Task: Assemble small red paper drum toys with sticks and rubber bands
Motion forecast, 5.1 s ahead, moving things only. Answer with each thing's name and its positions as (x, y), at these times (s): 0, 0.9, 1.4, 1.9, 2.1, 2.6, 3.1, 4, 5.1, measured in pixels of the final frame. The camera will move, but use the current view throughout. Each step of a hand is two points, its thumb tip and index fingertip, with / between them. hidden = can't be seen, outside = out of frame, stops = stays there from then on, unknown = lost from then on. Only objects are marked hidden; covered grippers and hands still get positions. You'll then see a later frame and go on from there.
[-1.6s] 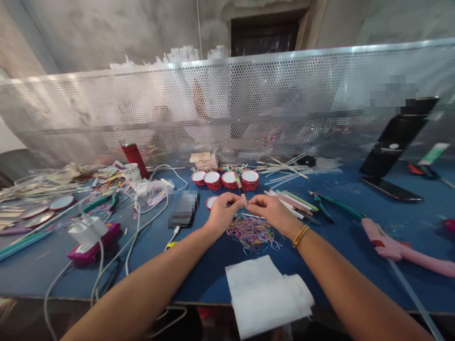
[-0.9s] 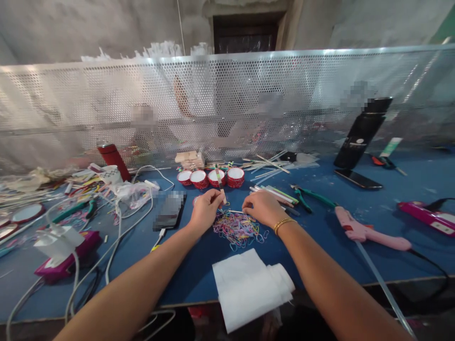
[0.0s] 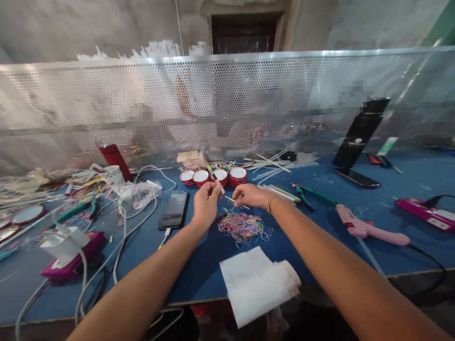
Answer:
flat wooden stick with rubber bands: (216, 181) (215, 180) (225, 188) (227, 196) (227, 203) hidden hidden hidden hidden
thin wooden stick: (230, 199) (229, 205) (247, 203) (243, 202) (242, 203) (245, 200) (243, 195) (248, 195) (222, 176)
green-handled cutting pliers: (306, 194) (306, 194) (306, 194) (306, 194) (306, 194) (306, 194) (306, 194) (306, 194) (300, 166)
left hand: (220, 185)/(222, 193) (220, 185)/(220, 193) (230, 197)/(228, 204) (229, 201)/(228, 211) (227, 198)/(228, 196) (236, 202)/(236, 205) (239, 201)/(238, 196) (241, 198)/(242, 201) (230, 185)/(227, 187)
right hand: (235, 205)/(233, 200) (237, 204)/(231, 204) (255, 202)/(253, 205) (249, 201)/(246, 204) (249, 202)/(247, 204) (251, 198)/(251, 199) (258, 190)/(258, 195) (262, 184)/(263, 201) (295, 176)/(294, 175)

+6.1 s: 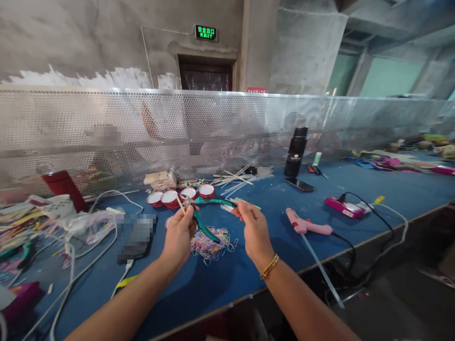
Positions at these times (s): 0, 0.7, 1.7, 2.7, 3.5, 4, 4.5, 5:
thin wooden stick: (181, 206) (184, 206) (178, 206) (186, 208) (195, 203) (210, 210) (209, 211) (200, 209)
green-handled cutting pliers: (204, 209) (203, 210) (195, 209) (200, 213) (219, 201) (228, 198) (229, 197) (227, 201)
left hand: (196, 205)/(197, 211) (196, 206)/(198, 211) (191, 204)/(192, 211) (195, 208)/(196, 216) (196, 208)/(199, 214) (205, 217)/(210, 219) (204, 216)/(205, 220) (205, 213)/(202, 215)
right hand: (242, 201)/(235, 210) (235, 206)/(234, 211) (249, 203)/(252, 225) (206, 235)/(209, 214) (215, 213)/(213, 208) (217, 207)/(218, 205) (217, 207)/(219, 207) (215, 209)/(216, 211)

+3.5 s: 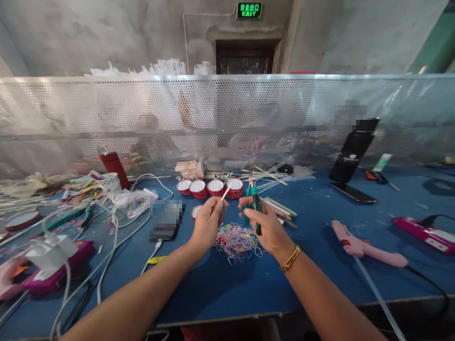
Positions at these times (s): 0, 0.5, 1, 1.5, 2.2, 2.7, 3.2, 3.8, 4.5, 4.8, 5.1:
thin wooden stick: (224, 195) (239, 204) (238, 206) (228, 202) (213, 192) (214, 192) (218, 195) stops
green-handled cutting pliers: (253, 197) (263, 195) (263, 194) (261, 198) (240, 207) (235, 212) stops
left hand: (225, 200)/(227, 207) (233, 211)/(238, 214) (232, 210)/(232, 213) (234, 207)/(230, 208) (214, 194)/(212, 195) (216, 195)/(213, 197) (220, 198)/(218, 199) (221, 199)/(222, 198) stops
right hand: (245, 209)/(243, 203) (247, 202)/(248, 200) (247, 202)/(249, 202) (245, 204)/(246, 206) (234, 220)/(234, 220) (230, 228)/(230, 225) (230, 225)/(230, 223) (231, 226)/(230, 205) stops

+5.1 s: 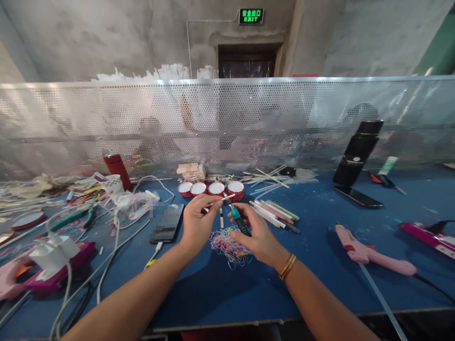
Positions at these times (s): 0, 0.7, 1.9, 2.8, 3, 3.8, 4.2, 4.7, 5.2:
flat wooden stick with rubber bands: (221, 217) (221, 217) (221, 217) (221, 217) (221, 217) (221, 217) (221, 217) (219, 212) (230, 208)
thin wooden stick: (222, 199) (222, 199) (224, 198) (236, 196) (241, 207) (247, 215) stops
green-handled cutting pliers: (236, 214) (241, 216) (240, 215) (253, 208) (257, 213) (266, 244) (285, 238) stops
left hand: (221, 201)/(224, 201) (221, 202)/(222, 202) (220, 201)/(222, 203) (216, 200)/(217, 187) (214, 198)/(217, 190) (211, 197)/(216, 195) (207, 196)/(214, 194) (206, 197)/(213, 195) (224, 200)/(223, 200)
right hand: (232, 233)/(231, 209) (234, 229)/(230, 213) (237, 231)/(232, 207) (249, 220)/(249, 203) (256, 224)/(255, 218) (257, 222)/(265, 216) (226, 221)/(232, 221) (230, 220)/(233, 217) (242, 222)/(242, 224)

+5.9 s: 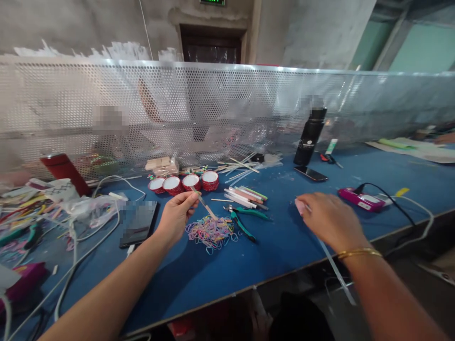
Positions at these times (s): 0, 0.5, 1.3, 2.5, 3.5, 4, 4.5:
flat wooden stick with rubber bands: (203, 203) (206, 209) (204, 212) (206, 218) stops
pink hot glue gun: (301, 207) (286, 223) (227, 287) (222, 269) (229, 264) (235, 262) (237, 262)
left hand: (200, 194)/(199, 198) (202, 198)/(202, 202) (204, 204)/(204, 208) (206, 208)/(205, 211) (205, 206)/(205, 210) stops

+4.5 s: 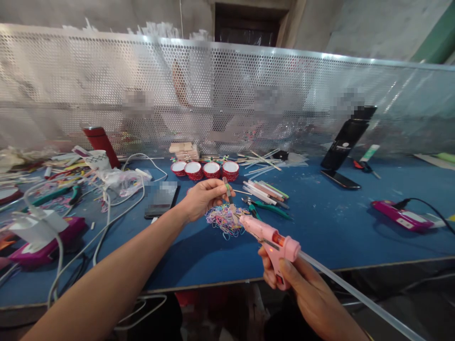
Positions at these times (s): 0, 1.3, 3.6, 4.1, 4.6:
flat wooden stick with rubber bands: (230, 198) (230, 201) (204, 172) (216, 182) (220, 183)
pink hot glue gun: (273, 242) (276, 241) (337, 216) stops
red-rimmed white drum piece: hidden hidden (214, 186) (239, 197) (235, 204)
left hand: (229, 187)/(227, 192) (229, 190)/(227, 194) (197, 162)/(199, 166) (210, 170)/(208, 174) (215, 174)/(211, 178)
right hand: (280, 257)/(262, 250) (283, 254)/(265, 247) (214, 190)/(220, 178) (236, 209)/(246, 183) (228, 216)/(241, 190)

